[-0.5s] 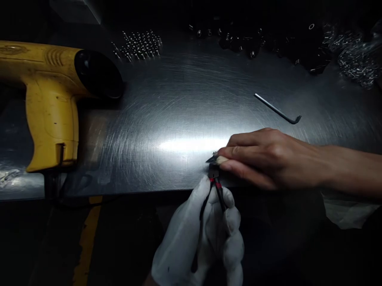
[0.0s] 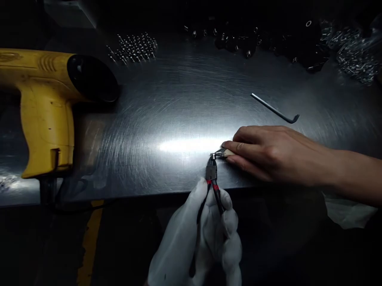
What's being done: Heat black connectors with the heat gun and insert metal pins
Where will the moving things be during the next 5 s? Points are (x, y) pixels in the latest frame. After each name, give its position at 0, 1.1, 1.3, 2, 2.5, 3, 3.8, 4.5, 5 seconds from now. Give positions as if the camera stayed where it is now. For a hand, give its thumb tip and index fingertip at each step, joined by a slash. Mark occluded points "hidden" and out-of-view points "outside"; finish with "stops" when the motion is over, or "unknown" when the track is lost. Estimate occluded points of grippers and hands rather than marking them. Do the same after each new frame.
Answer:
black pliers with red-trimmed handles: (212, 183) (215, 184) (216, 185) (223, 183) (222, 183) (223, 184) (230, 184) (229, 182) (233, 183)
cream-handled cutters: hidden (225, 155) (226, 155) (229, 130) (236, 154) (233, 156) (243, 156) (253, 156) (243, 155)
small metal pin: (213, 156) (214, 157) (215, 157) (223, 156) (223, 157) (222, 157) (230, 158) stops
left hand: (210, 190)/(225, 205) (217, 184)/(239, 208) (219, 182)/(240, 207) (222, 184)/(244, 205) (216, 179)/(243, 206) (220, 180)/(244, 206) (231, 190)/(244, 207) (228, 181)/(244, 205) (236, 183)/(253, 200)

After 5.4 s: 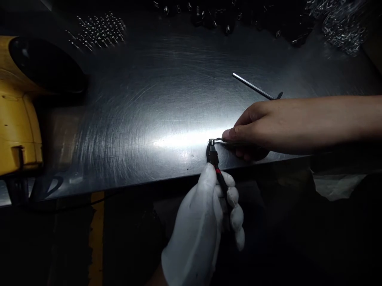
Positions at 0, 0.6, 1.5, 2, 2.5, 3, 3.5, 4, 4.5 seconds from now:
left hand: (223, 170)/(235, 181) (215, 165)/(235, 183) (222, 170)/(235, 184) (216, 167)/(235, 187) (222, 174)/(235, 188) (215, 165)/(236, 187) (207, 163)/(231, 186) stops
right hand: (222, 133)/(244, 156) (224, 134)/(239, 156) (220, 135)/(243, 157) (223, 140)/(239, 153) (225, 141)/(241, 155) (222, 142)/(238, 155) (214, 134)/(235, 161) (227, 140)/(244, 159) (222, 139)/(244, 158)

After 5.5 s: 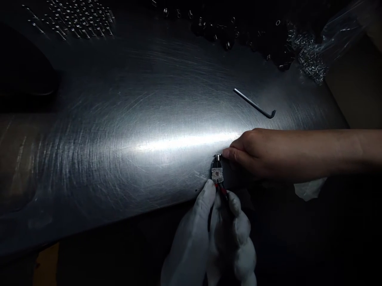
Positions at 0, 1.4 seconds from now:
black pliers with red-trimmed handles: (218, 185) (209, 188)
cream-handled cutters: (223, 154) (243, 148)
left hand: (211, 188)/(238, 207) (200, 188)/(219, 222)
right hand: (222, 159)/(248, 171) (227, 170)/(236, 169)

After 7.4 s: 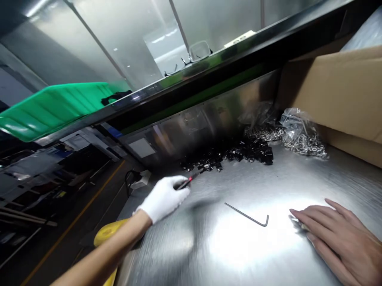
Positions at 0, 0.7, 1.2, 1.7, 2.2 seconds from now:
black pliers with red-trimmed handles: (187, 181) outside outside outside outside
cream-handled cutters: (303, 227) (297, 274) (297, 274) hidden hidden
black connector: (201, 170) (206, 280) outside outside outside
yellow heat gun: (110, 237) (110, 237) (110, 237) (110, 237) (119, 249)
left hand: (190, 189)/(188, 192) outside outside outside outside
right hand: (308, 235)/(289, 213) outside/(202, 274) outside outside/(195, 264) (103, 282)/(123, 267)

